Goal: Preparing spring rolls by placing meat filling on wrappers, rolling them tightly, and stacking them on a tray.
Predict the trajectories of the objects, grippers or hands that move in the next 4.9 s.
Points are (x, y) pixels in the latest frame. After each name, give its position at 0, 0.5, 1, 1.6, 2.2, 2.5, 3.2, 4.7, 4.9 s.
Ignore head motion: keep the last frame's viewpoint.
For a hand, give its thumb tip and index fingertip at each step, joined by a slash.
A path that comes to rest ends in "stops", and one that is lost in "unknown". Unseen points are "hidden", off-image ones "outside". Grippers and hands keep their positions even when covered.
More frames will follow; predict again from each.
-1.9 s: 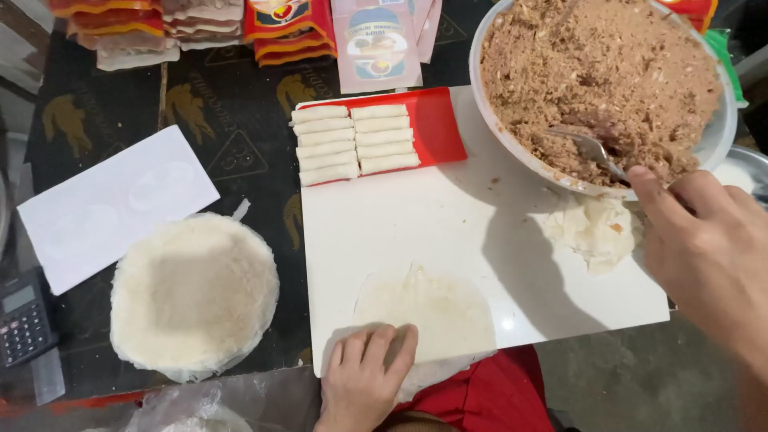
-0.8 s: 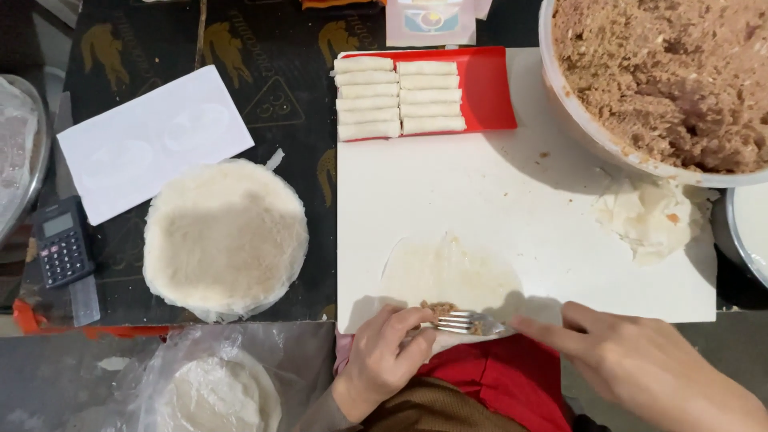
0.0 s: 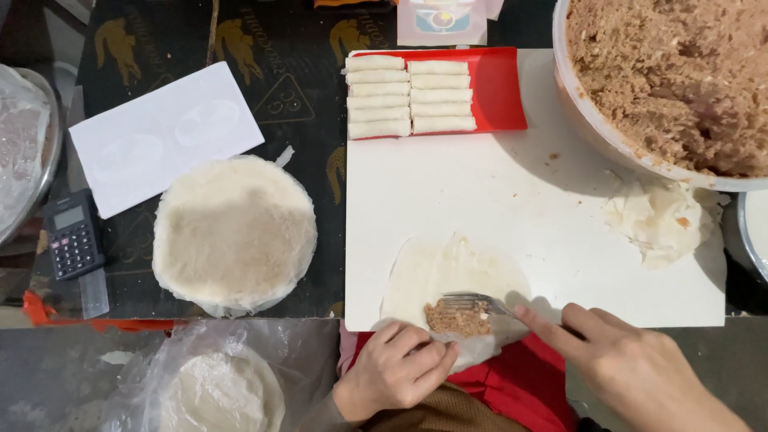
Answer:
metal fork: (514, 312) (716, 148) (707, 171) stops
spring roll wrapper: (454, 294) (477, 279) (440, 284) (445, 286) (468, 281) (457, 277) (458, 265) (445, 231) (478, 225)
red plastic tray: (446, 91) (446, 91) (446, 91) (446, 91) (446, 91) (446, 91) (446, 91) (474, 89) (471, 99)
left hand: (448, 345)/(453, 351) (467, 278)/(452, 249) (451, 319)/(462, 311) (412, 326)/(399, 303) (480, 344)/(480, 302) (464, 323)/(461, 314) (456, 286)/(431, 294) (482, 125)/(450, 53) (482, 144)/(438, 61)
right hand: (609, 351)/(519, 302) (682, 225)/(692, 181) (462, 295)/(443, 242) (471, 325)/(440, 297) (508, 334)/(512, 289) (492, 347)/(476, 311) (472, 293)/(476, 271) (485, 246)/(462, 218) (508, 242)/(494, 216)

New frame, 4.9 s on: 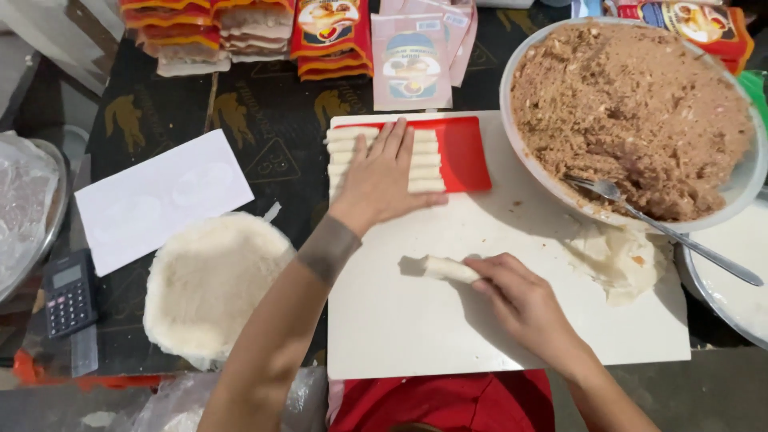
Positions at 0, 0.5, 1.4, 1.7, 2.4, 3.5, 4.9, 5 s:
spring roll wrapper: (452, 270) (481, 262) (427, 266) hidden hidden hidden hidden hidden
red plastic tray: (442, 156) (474, 306) (464, 303) (471, 302) stops
batch of spring rolls: (386, 163) (412, 311) stops
red printed pouch with clear back: (410, 64) (410, 64) (410, 64) (410, 64) (422, 66) (368, 417) (300, 373) (303, 359)
red printed pouch with clear back: hidden hidden hidden hidden hidden (383, 375) (402, 69) (399, 85)
left hand: (451, 196)/(410, 126) (486, 367)/(442, 269) (384, 319)/(346, 250) (408, 244)/(386, 196) (394, 95)/(389, 96) (350, 383)/(338, 397) (279, 344)/(275, 359) (290, 335)/(285, 324)
right hand: (480, 285)/(466, 261) (510, 281)/(505, 266) (434, 340)/(438, 259) (394, 362)/(401, 263) (395, 352)/(400, 267) (430, 348)/(416, 349) (365, 119)/(364, 118) (343, 250)/(315, 210)

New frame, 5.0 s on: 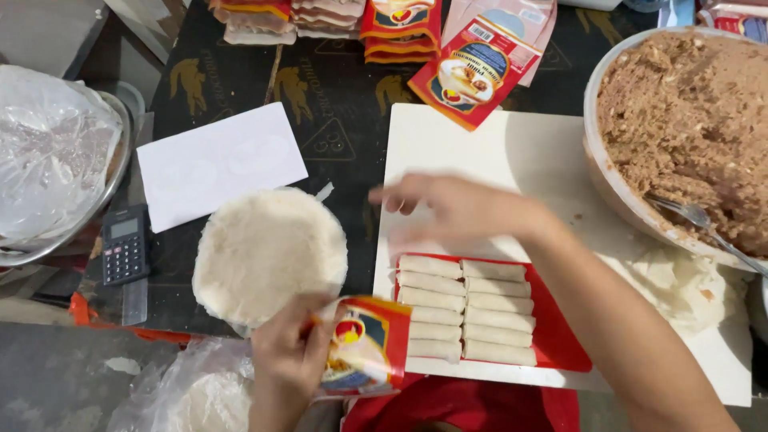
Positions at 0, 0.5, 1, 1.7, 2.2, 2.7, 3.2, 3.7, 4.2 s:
red plastic tray: (514, 314) (507, 321) (580, 353) (539, 354) (494, 340) (465, 336) (449, 316) (455, 285) (490, 293)
batch of spring rolls: (464, 310) (458, 321) (544, 346) (494, 342) (471, 328) (413, 304) (421, 292) (439, 256) (460, 272)
red printed pouch with clear back: (360, 346) (315, 227) (380, 274) (408, 280) (395, 284) (351, 283) (384, 285) (433, 256) (454, 273)
left hand: (333, 317)/(329, 306) (310, 294)/(323, 275) (438, 315)/(432, 306) (468, 314)/(471, 303) (405, 375)/(423, 289) (343, 312)/(397, 229) (403, 343)/(469, 260) (396, 312)/(474, 255) (452, 331)/(458, 363)
right hand: (397, 240)/(370, 196) (483, 386)/(435, 285) (555, 411)/(557, 315) (495, 392)/(507, 310) (473, 399)/(526, 281) (533, 378)/(507, 344) (494, 358)/(481, 316) (500, 336)/(503, 289) (550, 330)/(525, 307)

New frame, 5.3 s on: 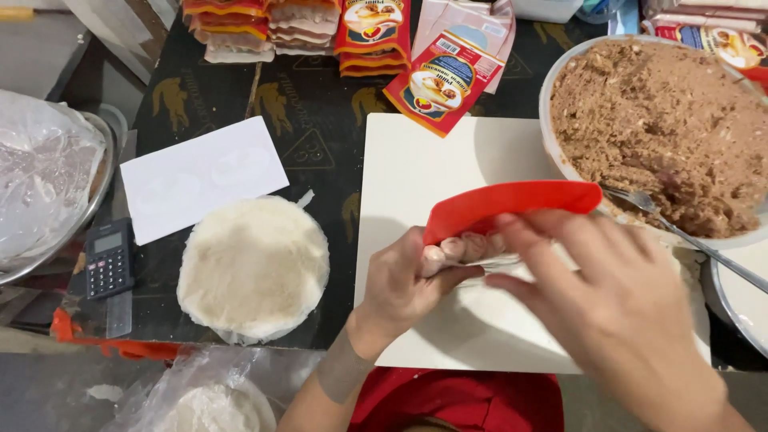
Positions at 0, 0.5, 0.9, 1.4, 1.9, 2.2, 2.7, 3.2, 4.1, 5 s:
red plastic tray: (510, 210) (524, 256) (488, 275) (461, 290) (441, 163) stops
batch of spring rolls: (468, 250) (525, 283) (449, 207) hidden hidden hidden hidden hidden hidden hidden
red printed pouch with clear back: (466, 257) (521, 288) (450, 203) (378, 7) (378, 22) stops
stack of round wrappers: (253, 270) (253, 270) (253, 270) (253, 270) (253, 270) (259, 262) (420, 307) (434, 302) (424, 302) (264, 283)
spring roll wrapper: hidden hidden hidden hidden hidden hidden hidden hidden (458, 302) (511, 354)
left hand: (472, 268)/(448, 242) (507, 292)/(509, 279) (455, 153)/(462, 141) (358, 49)/(367, 28) (354, 323)/(351, 310) outside/(421, 389) (357, 313)/(399, 285) (351, 310)/(419, 276) (393, 342)/(412, 318) (476, 316)/(453, 322)
right hand: (484, 277)/(507, 220) (550, 255)/(556, 222) unknown

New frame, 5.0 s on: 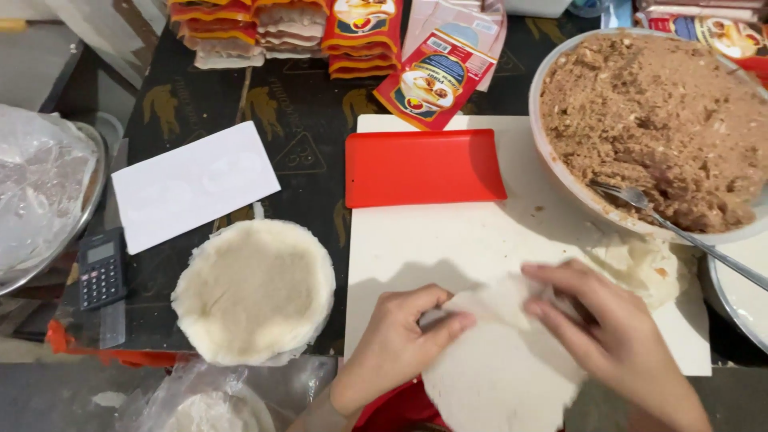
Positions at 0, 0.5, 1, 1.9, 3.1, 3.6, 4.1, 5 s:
metal fork: (676, 229) (676, 229) (676, 229) (676, 229) (676, 229) (676, 229) (670, 214) (595, 285)
spring roll wrapper: (504, 354) (459, 311) (455, 317) (449, 319) (448, 323) (459, 320) stops
left hand: (468, 317)/(445, 324) (438, 383)/(447, 324) (446, 351)/(464, 347) (461, 360)/(467, 366) (462, 359)/(465, 367) (463, 357)/(466, 364) (461, 357)/(476, 361) (464, 358)/(474, 361)
right hand: (533, 310)/(526, 270) outside (740, 362)/(756, 345) (471, 329)/(445, 271) (445, 303)/(430, 249) (452, 354)/(436, 281) (708, 275)/(701, 229) (639, 317)/(603, 289)

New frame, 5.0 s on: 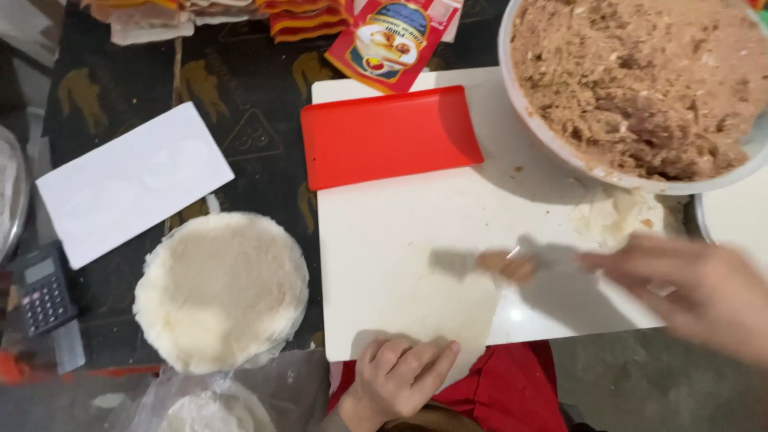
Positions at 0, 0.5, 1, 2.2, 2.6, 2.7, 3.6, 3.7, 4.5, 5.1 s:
metal fork: (576, 258) (533, 325) (484, 327) (675, 168) (670, 190) stops
spring roll wrapper: (439, 312) (439, 312) (439, 312) (448, 284) (446, 278) (437, 296) (443, 290) (449, 288) (431, 283) (432, 272)
portion of meat filling: (506, 265) (442, 324) (431, 324) hidden hidden hidden hidden hidden hidden hidden
left hand: (446, 345)/(457, 346) (421, 340)/(416, 321) (424, 324)/(434, 317) (450, 284)/(434, 270) (458, 326)/(442, 285) (431, 340)/(441, 333) (428, 328)/(440, 322) (464, 354)/(470, 316) (442, 326)/(441, 307) (413, 280)/(409, 266)
right hand: (622, 281)/(585, 255) (602, 350)/(549, 315) (541, 344)/(497, 318) (688, 197)/(660, 161) (454, 320)/(450, 276) (463, 344)/(456, 319) (479, 337)/(467, 306) (495, 333)/(488, 308) (460, 323)/(450, 311) (458, 283)/(445, 261)

